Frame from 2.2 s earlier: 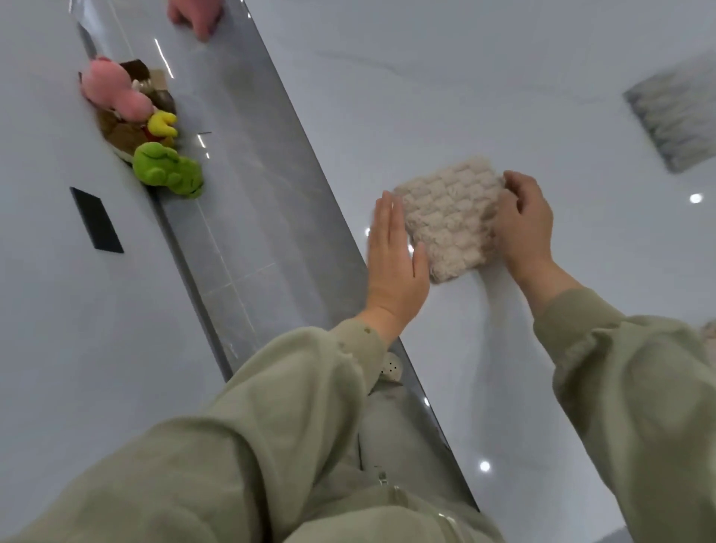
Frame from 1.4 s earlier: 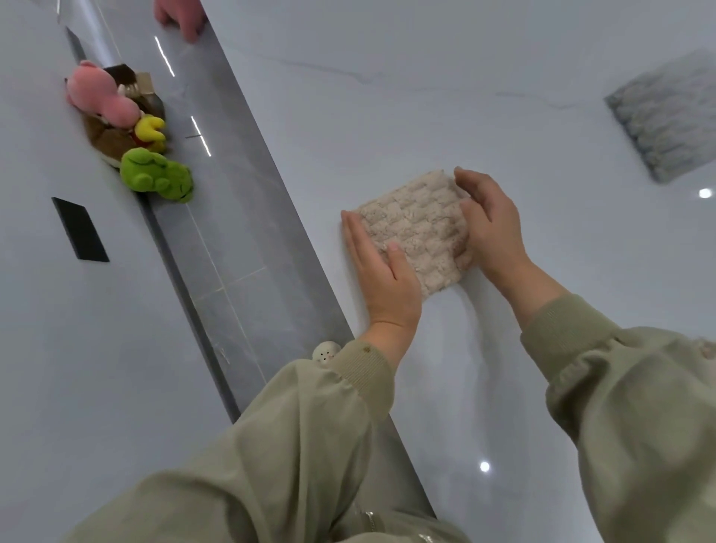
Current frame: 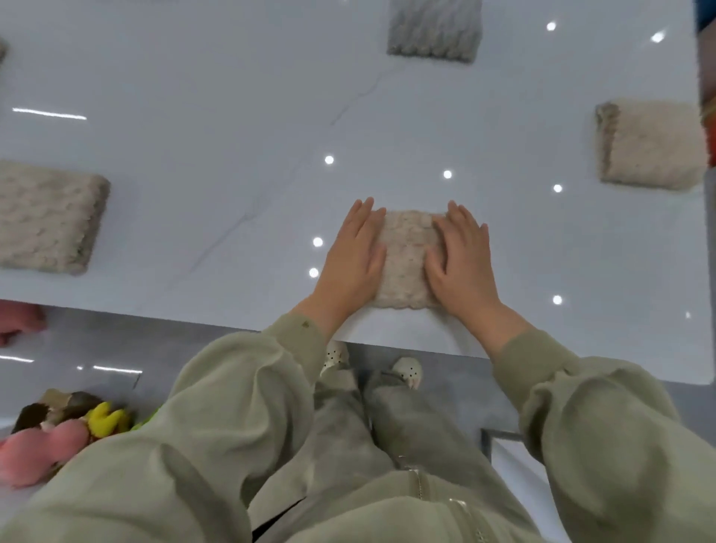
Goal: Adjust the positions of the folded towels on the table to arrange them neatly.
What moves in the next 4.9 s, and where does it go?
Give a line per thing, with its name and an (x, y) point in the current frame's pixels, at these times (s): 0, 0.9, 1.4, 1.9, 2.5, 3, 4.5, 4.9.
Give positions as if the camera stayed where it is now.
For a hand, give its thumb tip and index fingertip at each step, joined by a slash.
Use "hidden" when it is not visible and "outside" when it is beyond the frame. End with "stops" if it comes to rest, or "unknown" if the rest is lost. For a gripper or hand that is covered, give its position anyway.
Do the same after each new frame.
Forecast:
folded beige textured towel: (406, 259) (411, 257) (417, 253) stops
folded beige textured towel: (48, 216) (48, 216) (48, 216) (48, 216) (48, 216) (48, 216) (91, 219) (90, 219)
left hand: (381, 238)/(379, 207) (378, 226)/(362, 199) (388, 230)/(372, 203) (387, 236)/(374, 199) (326, 290)/(315, 245) (197, 309)/(180, 262) (4, 180)/(15, 160) (8, 186)/(14, 163)
right hand: (432, 243)/(435, 219) (455, 247)/(470, 223) (455, 244)/(467, 220) (451, 243)/(472, 219) (359, 279)/(374, 233) (238, 299)/(250, 255) (83, 190)/(110, 169) (80, 194)/(102, 170)

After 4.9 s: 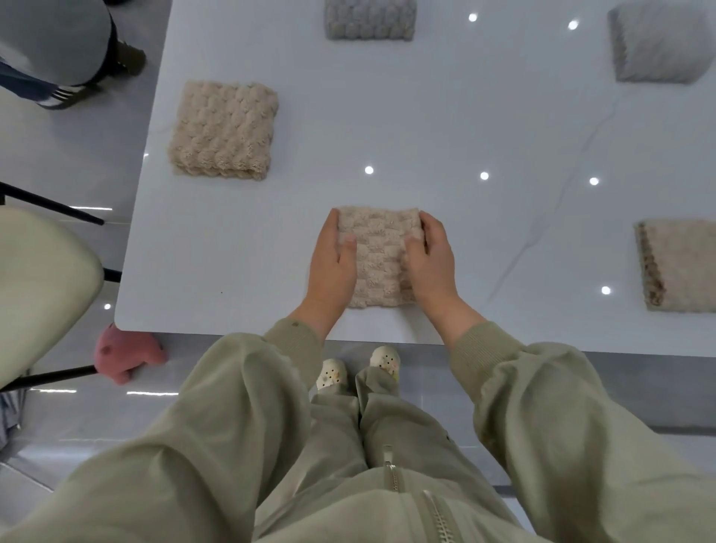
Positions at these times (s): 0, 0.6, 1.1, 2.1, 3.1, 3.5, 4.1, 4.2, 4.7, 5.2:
folded beige textured towel: (379, 256) (378, 254) (369, 259) (374, 263) (393, 251) stops
left hand: (348, 233)/(331, 210) (320, 268)/(296, 248) (368, 299)/(327, 311) (369, 284)/(320, 287) (259, 272)/(241, 228) (252, 217)/(243, 174) (172, 108)/(164, 82) (175, 97)/(167, 77) (184, 102)/(176, 83) (196, 108)/(192, 70)
right hand: (410, 235)/(416, 211) (420, 222)/(421, 194) (386, 204)/(365, 189) (362, 216)/(344, 203) (294, 260)/(299, 221) (291, 207)/(303, 173) (266, 123)/(287, 107) (261, 110)/(280, 95) (252, 105)/(269, 87) (254, 108)/(281, 92)

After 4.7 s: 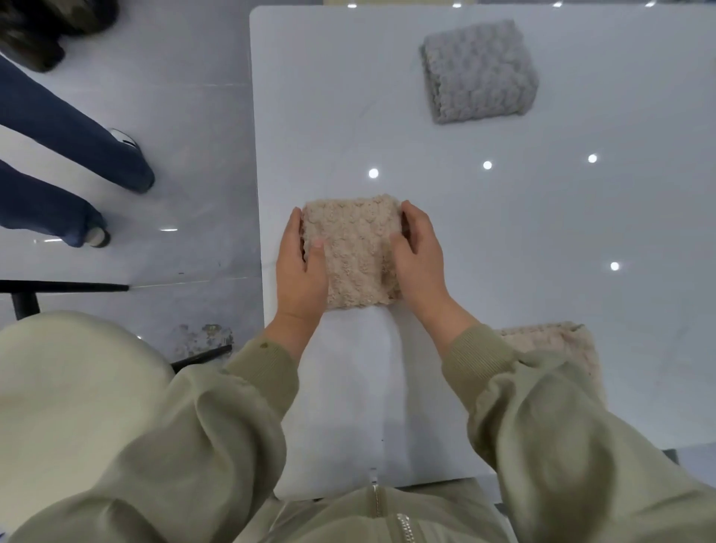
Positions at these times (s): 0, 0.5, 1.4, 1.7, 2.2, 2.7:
left hand: (316, 237)/(296, 210) (333, 244)/(320, 199) (405, 355)/(443, 331) (424, 464)/(478, 454) (404, 393)/(458, 389) (379, 200)/(410, 186)
right hand: (393, 231)/(402, 201) (397, 235)/(416, 205) (439, 393)/(481, 390) (440, 505)/(486, 516) (400, 451)/(445, 466) (368, 318)/(399, 336)

